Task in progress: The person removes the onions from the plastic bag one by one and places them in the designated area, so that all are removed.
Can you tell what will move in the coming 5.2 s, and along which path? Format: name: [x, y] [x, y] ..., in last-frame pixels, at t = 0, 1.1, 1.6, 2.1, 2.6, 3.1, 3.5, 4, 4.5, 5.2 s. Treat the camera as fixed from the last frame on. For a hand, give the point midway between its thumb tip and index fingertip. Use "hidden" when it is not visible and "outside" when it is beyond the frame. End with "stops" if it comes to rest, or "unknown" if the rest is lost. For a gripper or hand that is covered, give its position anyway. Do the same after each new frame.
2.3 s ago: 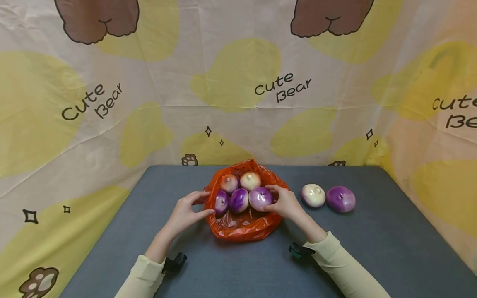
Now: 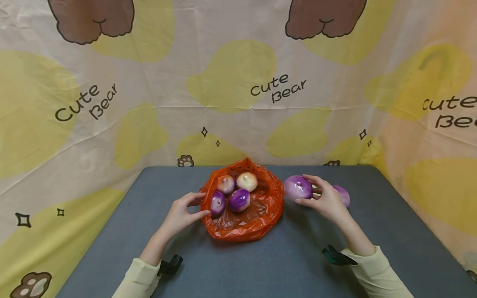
light purple onion: [298, 189] [325, 189] [336, 190] [348, 193] [361, 194] [369, 196] [369, 198] [370, 200] [367, 201] [360, 199]
right hand: [297, 188] [325, 188] [337, 188] [348, 190] [362, 193] [370, 195] [370, 197] [371, 198] [368, 199] [365, 199]

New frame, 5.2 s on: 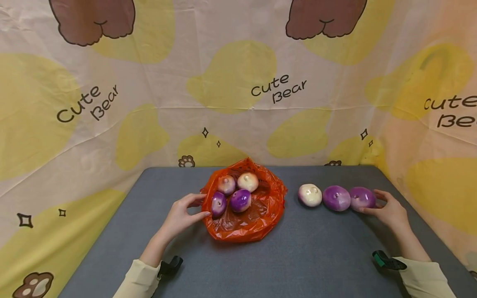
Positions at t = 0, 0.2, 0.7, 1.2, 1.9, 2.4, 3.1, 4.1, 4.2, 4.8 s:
right hand: [366, 199] [366, 200] [367, 200] [368, 200] [369, 193] [350, 185] [315, 178] [272, 179] [269, 179] [250, 186]

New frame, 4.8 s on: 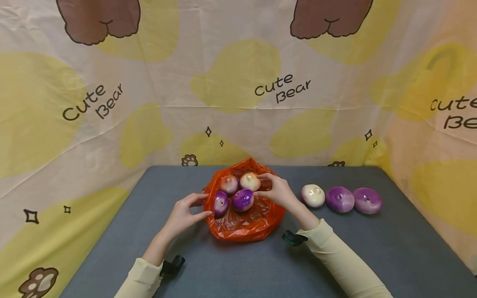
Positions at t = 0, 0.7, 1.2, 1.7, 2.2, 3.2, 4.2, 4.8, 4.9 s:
dark purple onion: [243, 200] [243, 200] [243, 201] [243, 201] [244, 201] [249, 198] [267, 197] [279, 195] [282, 196]
right hand: [253, 186] [243, 191] [242, 195] [242, 198] [243, 197] [249, 195] [268, 194] [282, 193] [284, 193]

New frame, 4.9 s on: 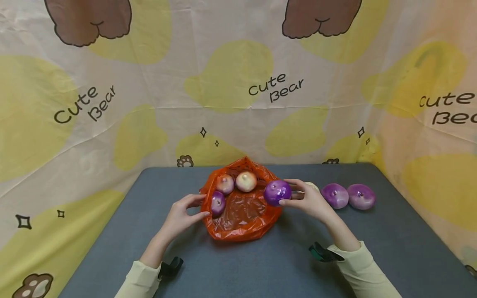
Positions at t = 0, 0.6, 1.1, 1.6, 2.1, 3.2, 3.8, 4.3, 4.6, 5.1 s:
dark purple onion: [277, 194] [290, 195] [301, 198] [310, 200] [314, 207] [315, 216] stops
right hand: [279, 192] [293, 193] [303, 196] [314, 199] [317, 205] [318, 214] stops

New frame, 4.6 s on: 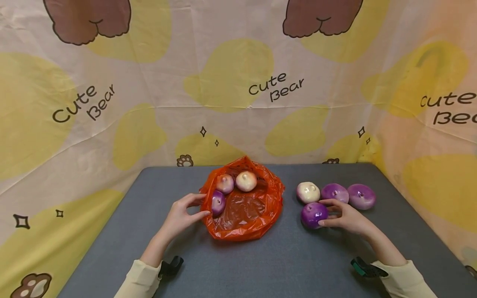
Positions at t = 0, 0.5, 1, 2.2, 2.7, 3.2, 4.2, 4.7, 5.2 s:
right hand: [318, 212] [320, 211] [325, 205] [295, 183] [274, 178] [256, 177] [227, 182] [217, 190] [216, 197]

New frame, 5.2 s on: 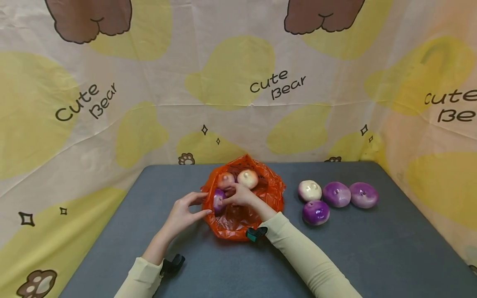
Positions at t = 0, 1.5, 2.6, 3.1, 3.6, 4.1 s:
purple and white onion: [220, 200] [222, 200] [231, 195] [242, 194] [258, 193] [283, 193]
right hand: [218, 196] [217, 200] [228, 192] [239, 191] [256, 191] [282, 192]

